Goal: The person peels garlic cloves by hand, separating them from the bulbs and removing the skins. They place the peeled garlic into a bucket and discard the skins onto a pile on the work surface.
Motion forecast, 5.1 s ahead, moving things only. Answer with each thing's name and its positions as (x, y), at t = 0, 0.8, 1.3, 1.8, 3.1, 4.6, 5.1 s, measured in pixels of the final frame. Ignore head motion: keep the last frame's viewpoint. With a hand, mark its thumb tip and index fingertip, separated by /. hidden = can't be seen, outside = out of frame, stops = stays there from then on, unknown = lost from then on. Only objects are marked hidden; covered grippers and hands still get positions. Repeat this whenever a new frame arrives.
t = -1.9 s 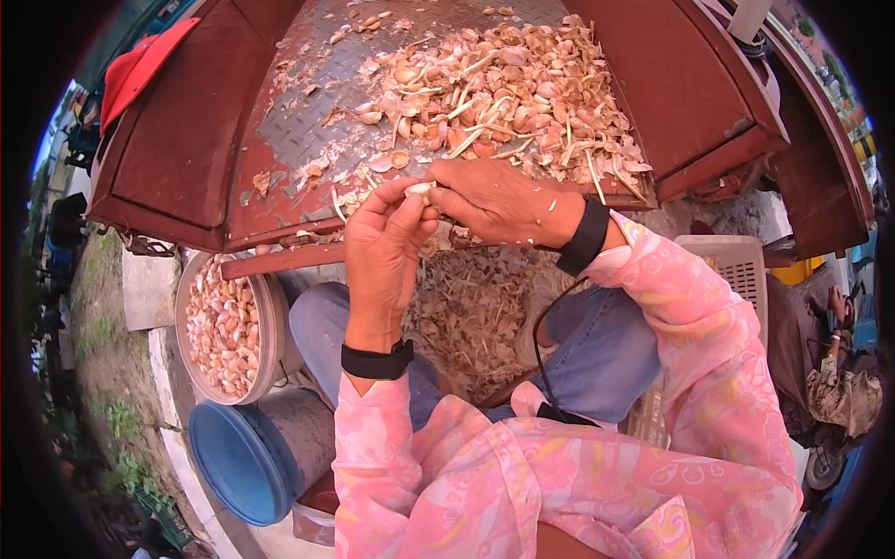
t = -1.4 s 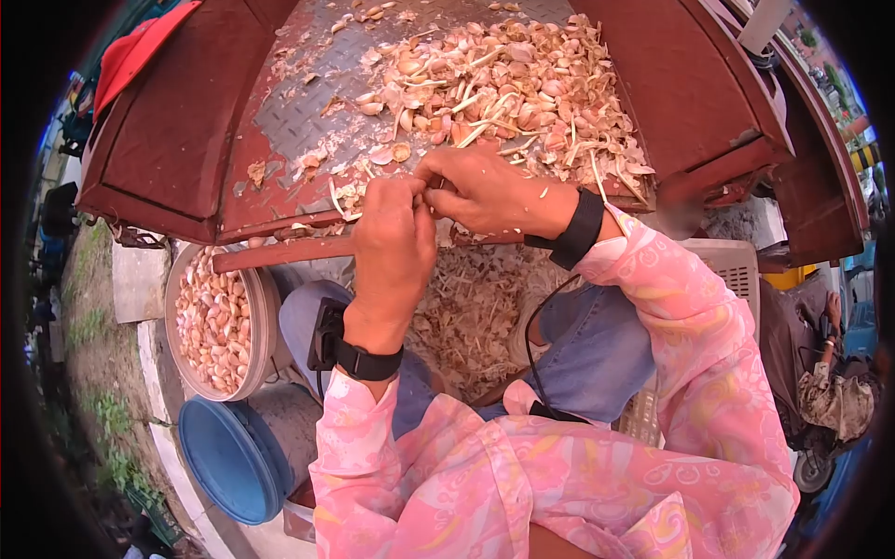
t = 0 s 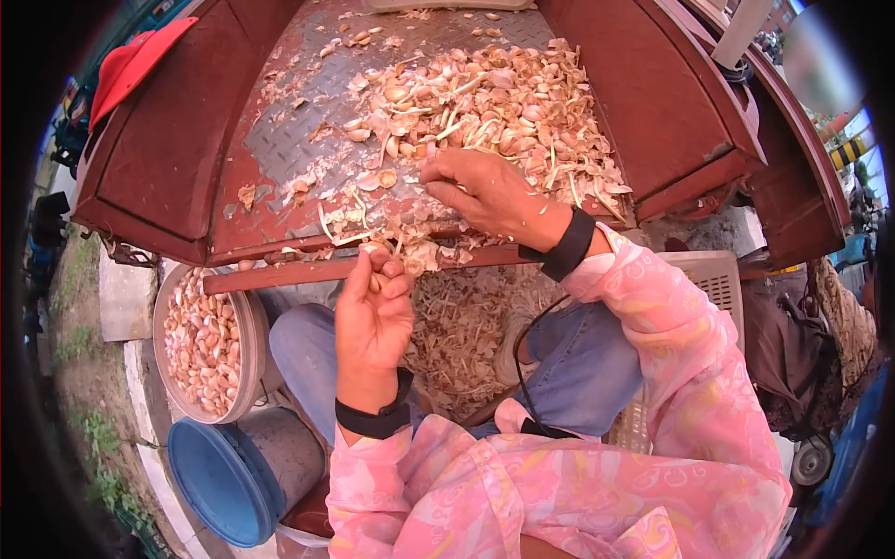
garlic clove: (431, 151) (393, 190) (385, 210) (377, 252) hidden hidden hidden
left hand: (356, 250)/(382, 248) (403, 193)/(398, 173) (364, 206)/(389, 201) (342, 247)/(373, 247) (203, 292)/(200, 281) (399, 152)/(402, 136) (390, 152)/(380, 162)
right hand: (433, 186)/(429, 179) (410, 194)/(408, 183) (429, 189)/(422, 179) (417, 161)/(413, 189) (512, 451)/(467, 438) (437, 148)/(434, 148) (441, 151)/(442, 145)

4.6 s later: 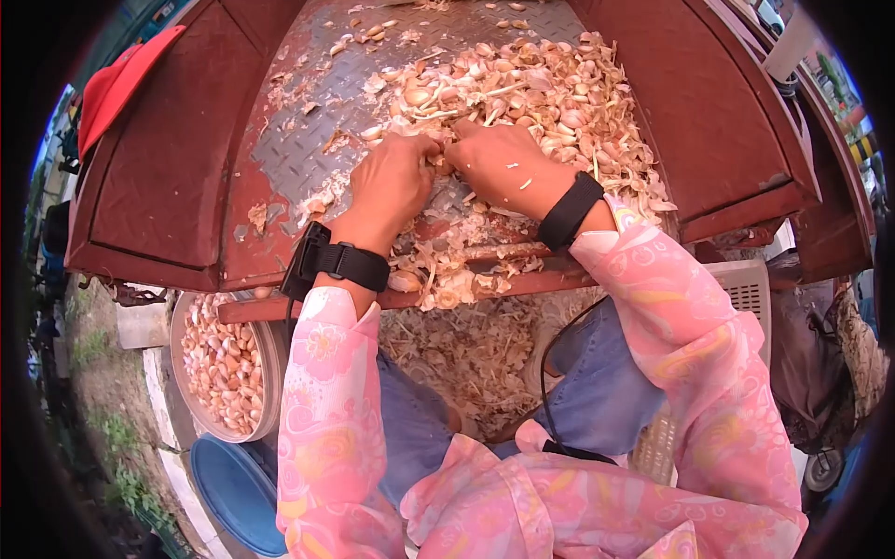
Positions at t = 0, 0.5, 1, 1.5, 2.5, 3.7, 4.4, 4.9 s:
garlic clove: hidden (443, 167) (443, 167) (443, 167) (443, 167) (443, 167) (443, 167) (447, 212)
left hand: (425, 167)/(428, 148) (417, 171)/(405, 181) (387, 256)/(418, 247) (189, 332)/(191, 329) (477, 240)/(475, 233) outside (276, 257)/(278, 241) (445, 177)/(449, 161)
right hand: (469, 164)/(466, 163) (474, 166)/(475, 159) (451, 317)/(439, 297) (499, 197)/(496, 186) (491, 258)/(473, 233) (450, 200)/(433, 203) outside (743, 524)/(725, 528)

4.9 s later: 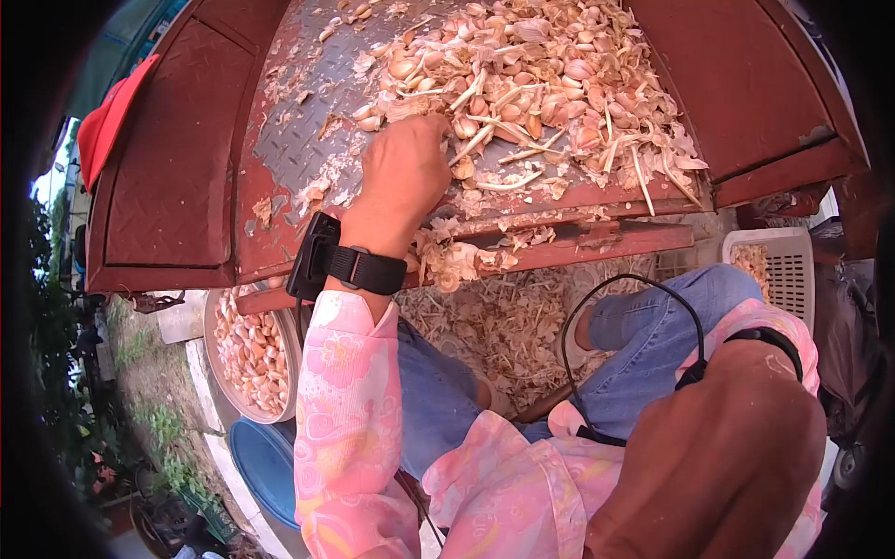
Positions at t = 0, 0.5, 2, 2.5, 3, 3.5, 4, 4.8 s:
garlic clove: (428, 189) (416, 291) (436, 290) hidden hidden hidden hidden hidden
garlic clove: hidden hidden hidden hidden hidden (411, 254) (363, 280) hidden
left hand: (435, 148)/(438, 131) (381, 291)/(397, 252) (395, 296)/(426, 253) (402, 256)/(421, 239) (222, 333)/(219, 324) (393, 255)/(412, 231) (333, 279)/(365, 250) (397, 127)/(394, 123)
right hand: outside (480, 155)/(479, 147) (474, 126)/(476, 137) (444, 267)/(442, 250) (498, 144)/(493, 131) (410, 266)/(402, 250) (456, 168)/(448, 145) (450, 160)/(445, 148)

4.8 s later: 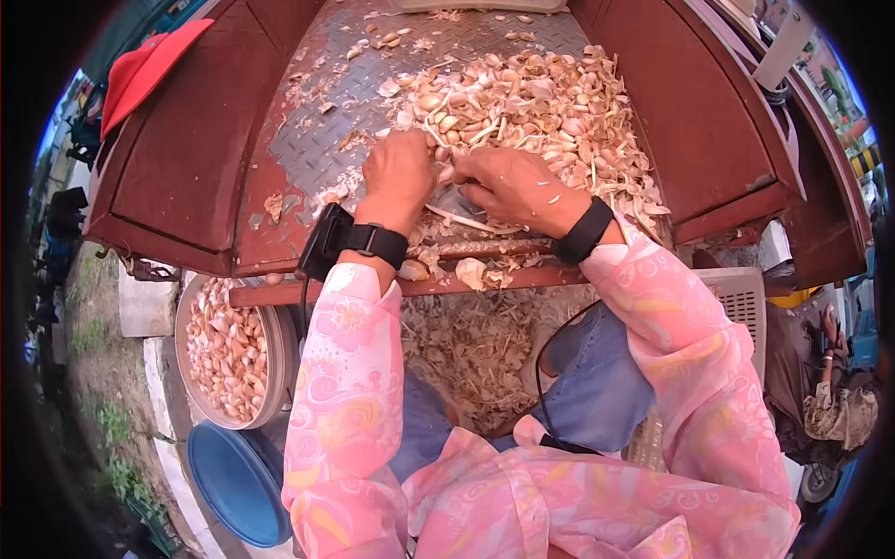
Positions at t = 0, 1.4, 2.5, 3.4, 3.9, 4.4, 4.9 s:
left hand: (424, 152)/(419, 148) (414, 265)/(438, 257) (423, 248)/(439, 252) (219, 304)/(235, 303) (340, 259)/(346, 250) (479, 243)/(474, 236) (445, 247)/(451, 234)
right hand: (470, 187)/(466, 177) (448, 299)/(445, 284) (447, 297)/(448, 272) (522, 164)/(521, 160) (486, 196)/(473, 177) (490, 243)/(488, 227) (481, 247)/(484, 234)

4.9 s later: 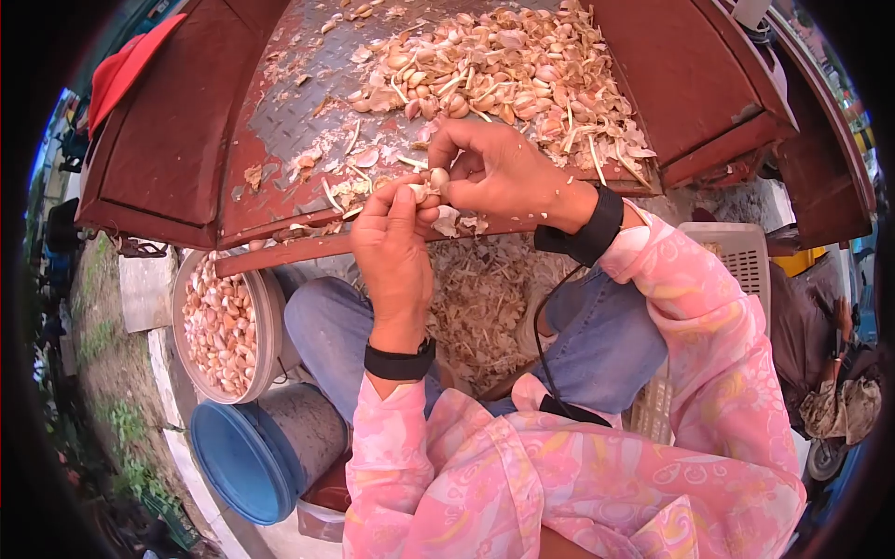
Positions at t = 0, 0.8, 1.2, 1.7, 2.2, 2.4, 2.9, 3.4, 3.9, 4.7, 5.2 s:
garlic clove: (438, 179) (411, 193) (416, 309) (415, 240) (416, 203) (411, 211) (401, 228) (431, 231) hidden hidden hidden
garlic clove: (417, 193) (395, 233) (385, 251) hidden hidden hidden hidden hidden hidden hidden hidden
left hand: (405, 187)/(413, 176) (385, 199)/(400, 201) (352, 211)/(393, 214) (405, 233)/(417, 238) (381, 218)/(401, 200) (393, 212)/(407, 192) (401, 237)/(390, 207) (430, 240)/(426, 214) (423, 242)/(418, 213) (204, 298)/(196, 283) (337, 136)/(336, 119)
right hand: (441, 185)/(443, 171) (411, 196)/(412, 186) (450, 314)/(414, 273) outside (430, 214)/(430, 201) (424, 223)/(413, 205) (425, 241)/(420, 219) (445, 232)/(449, 220) (440, 231)/(447, 237) (407, 120)/(397, 114) (409, 115)/(394, 116)

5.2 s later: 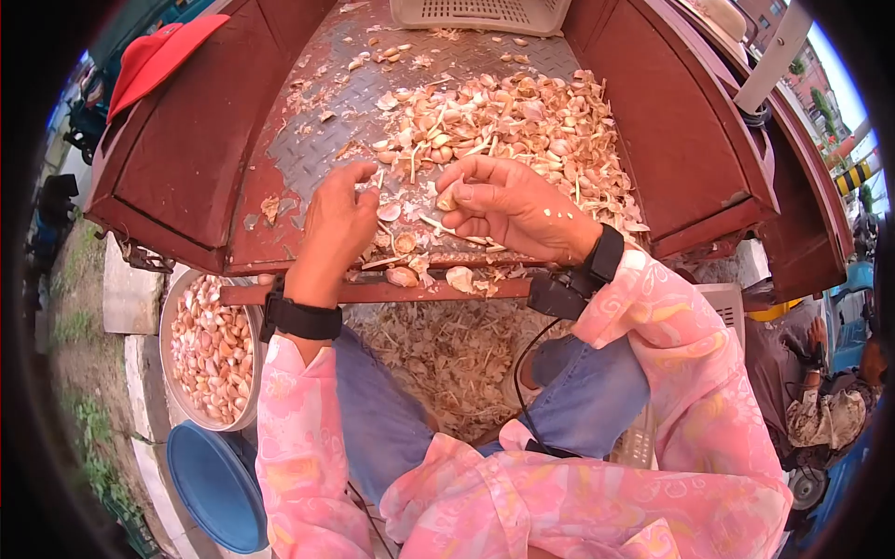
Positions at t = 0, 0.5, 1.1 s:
left hand: (371, 188)/(369, 170) (400, 200)/(396, 183) (377, 194)/(377, 182)
right hand: (459, 189)/(441, 186) (751, 364)/(731, 395) (748, 320)/(721, 359)

